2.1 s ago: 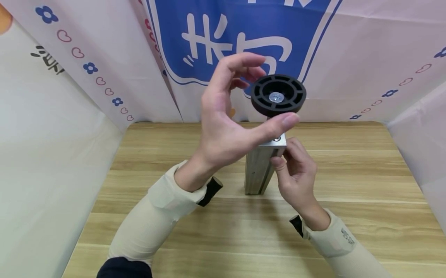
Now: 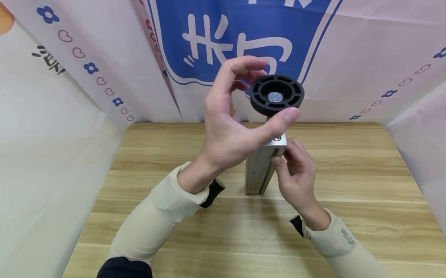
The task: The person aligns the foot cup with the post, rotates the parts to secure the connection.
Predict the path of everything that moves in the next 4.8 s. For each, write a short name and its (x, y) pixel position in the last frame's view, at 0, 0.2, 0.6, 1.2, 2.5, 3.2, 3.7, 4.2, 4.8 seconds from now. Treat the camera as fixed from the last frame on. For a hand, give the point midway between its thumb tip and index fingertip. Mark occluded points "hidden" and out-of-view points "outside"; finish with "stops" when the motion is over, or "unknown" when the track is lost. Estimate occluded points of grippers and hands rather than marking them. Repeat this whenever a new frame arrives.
left hand: (270, 91) (267, 91) (262, 90) (265, 89) (258, 89) (269, 91) (262, 90) (259, 87) (267, 90)

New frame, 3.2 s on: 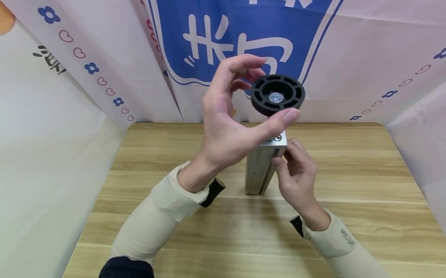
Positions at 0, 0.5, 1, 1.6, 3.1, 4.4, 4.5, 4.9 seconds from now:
left hand: (270, 91) (263, 90) (260, 87) (268, 90) (269, 93) (260, 89) (259, 87) (270, 91)

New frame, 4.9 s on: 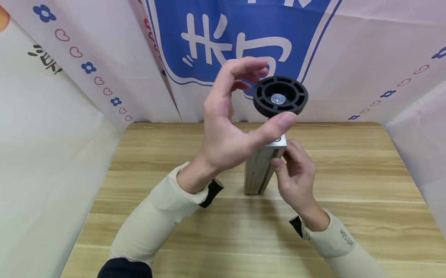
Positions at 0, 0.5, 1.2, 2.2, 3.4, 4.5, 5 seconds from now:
left hand: (269, 91) (263, 92) (256, 87) (264, 92) (267, 91) (256, 84) (269, 91)

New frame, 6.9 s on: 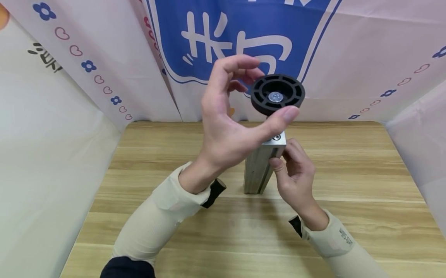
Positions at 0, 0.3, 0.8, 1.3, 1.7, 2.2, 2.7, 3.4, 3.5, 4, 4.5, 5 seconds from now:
left hand: (266, 89) (263, 90) (258, 89) (257, 85) (268, 90) (268, 89) (262, 88) (266, 86) (268, 87) (273, 91) (262, 90) (258, 86)

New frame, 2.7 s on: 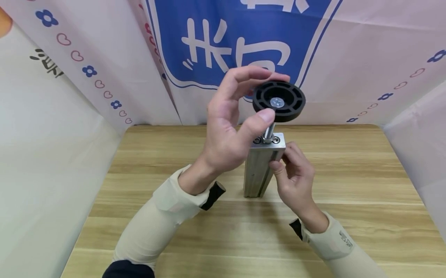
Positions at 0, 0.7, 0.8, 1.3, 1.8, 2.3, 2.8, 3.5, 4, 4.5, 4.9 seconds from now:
left hand: (262, 93) (265, 91) (267, 92) (272, 96) (261, 94) (258, 91) (269, 95) (260, 94) (258, 92) (269, 98) (267, 98)

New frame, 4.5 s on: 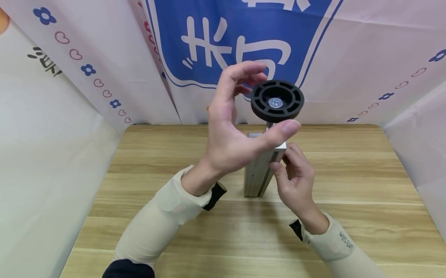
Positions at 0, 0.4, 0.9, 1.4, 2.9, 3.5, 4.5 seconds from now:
left hand: (270, 97) (268, 98) (258, 96) stops

